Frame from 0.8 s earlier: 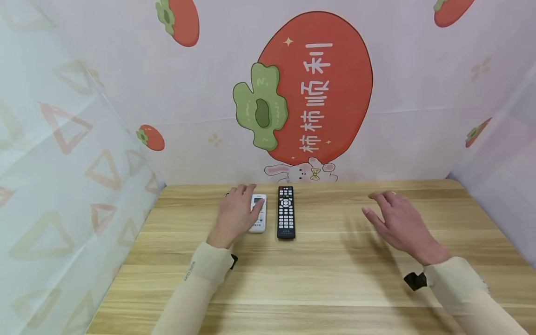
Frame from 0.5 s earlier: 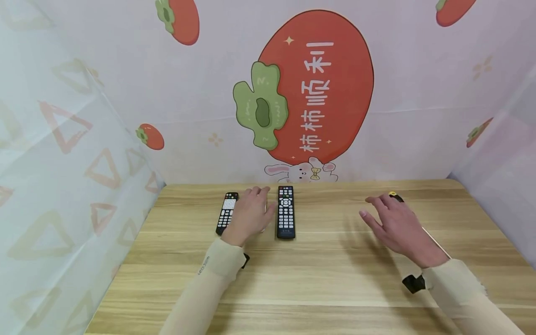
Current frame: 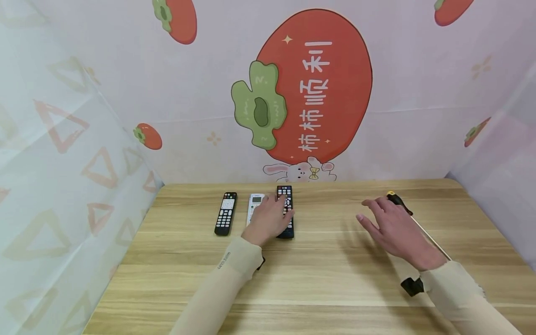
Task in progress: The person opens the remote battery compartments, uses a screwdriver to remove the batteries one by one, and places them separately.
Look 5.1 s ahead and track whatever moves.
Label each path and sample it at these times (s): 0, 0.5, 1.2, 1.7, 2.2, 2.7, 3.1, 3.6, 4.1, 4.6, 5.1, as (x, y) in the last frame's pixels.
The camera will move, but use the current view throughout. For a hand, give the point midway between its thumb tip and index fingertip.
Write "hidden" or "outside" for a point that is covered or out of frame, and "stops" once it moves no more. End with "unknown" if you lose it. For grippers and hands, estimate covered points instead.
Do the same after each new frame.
large black remote control: (286, 211) (286, 211) (286, 212) (286, 211) (288, 214) (299, 217) (306, 224) (315, 234) (320, 240) stops
left hand: (285, 203) (291, 206) (282, 205) (282, 209) (284, 213) (295, 220) (303, 226) (311, 237) (315, 245) stops
right hand: (359, 212) (355, 214) (352, 217) (351, 218) (349, 219) (347, 220) (344, 223) (336, 229) (330, 240) stops

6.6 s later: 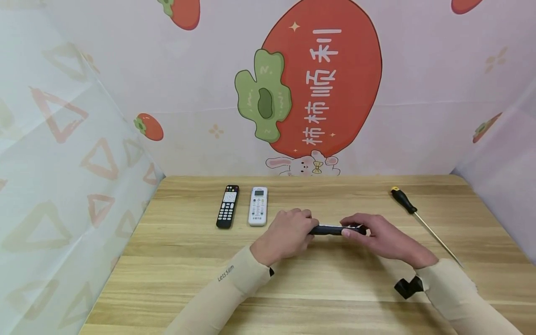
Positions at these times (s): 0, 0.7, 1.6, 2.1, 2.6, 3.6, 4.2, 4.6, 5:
left hand: (311, 235) (312, 241) (322, 235) (322, 234) (321, 236) (317, 242) (318, 246) (318, 244) (314, 240)
right hand: (338, 230) (336, 238) (337, 234) (337, 231) (335, 233) (334, 242) (334, 242) (334, 239) (344, 228)

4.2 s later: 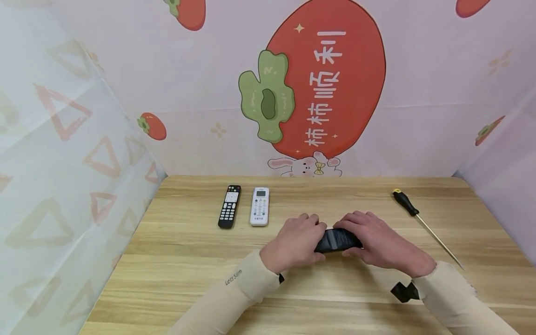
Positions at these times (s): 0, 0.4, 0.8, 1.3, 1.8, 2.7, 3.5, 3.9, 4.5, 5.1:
large black remote control: (327, 241) (328, 241) (322, 235) (314, 231) (307, 228) stops
black battery cover: hidden hidden hidden (309, 252) (308, 247) (312, 245) (311, 244) stops
left hand: (320, 247) (319, 245) (316, 241) (312, 233) (308, 230) (314, 229) (312, 226) (308, 230) (306, 240) (305, 242)
right hand: (336, 244) (336, 241) (346, 230) (349, 227) unknown

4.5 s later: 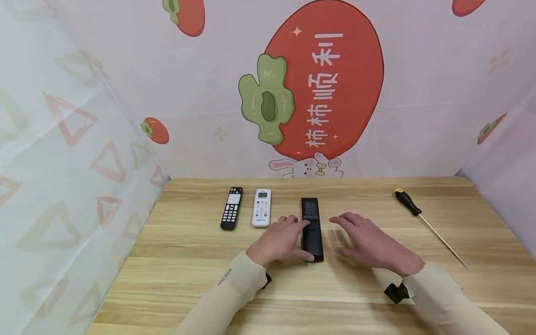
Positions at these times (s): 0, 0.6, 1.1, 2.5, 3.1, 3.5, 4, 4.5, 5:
right hand: (329, 236) (315, 242) (311, 244) (310, 244) stops

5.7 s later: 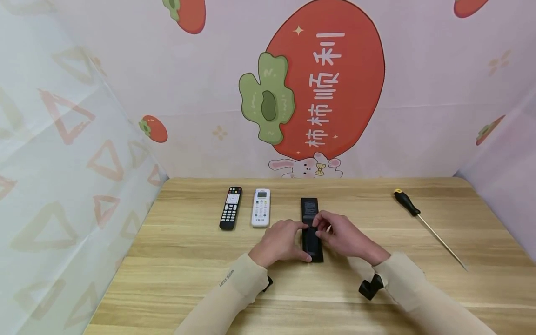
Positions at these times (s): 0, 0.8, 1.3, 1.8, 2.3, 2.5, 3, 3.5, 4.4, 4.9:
black battery cover: (312, 240) (319, 234) (340, 228) (357, 217) (366, 208) (369, 206) (372, 202) stops
right hand: (312, 232) (320, 227) (339, 220) (355, 209) (364, 199) (367, 198) (370, 194) (372, 193) stops

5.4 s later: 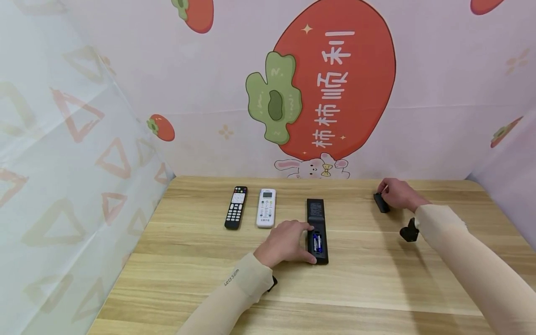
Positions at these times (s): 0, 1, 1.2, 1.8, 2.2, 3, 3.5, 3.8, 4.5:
right hand: (380, 194) (379, 193) (378, 192) (375, 193) (378, 193) (395, 194) (407, 197) (412, 198) (413, 206)

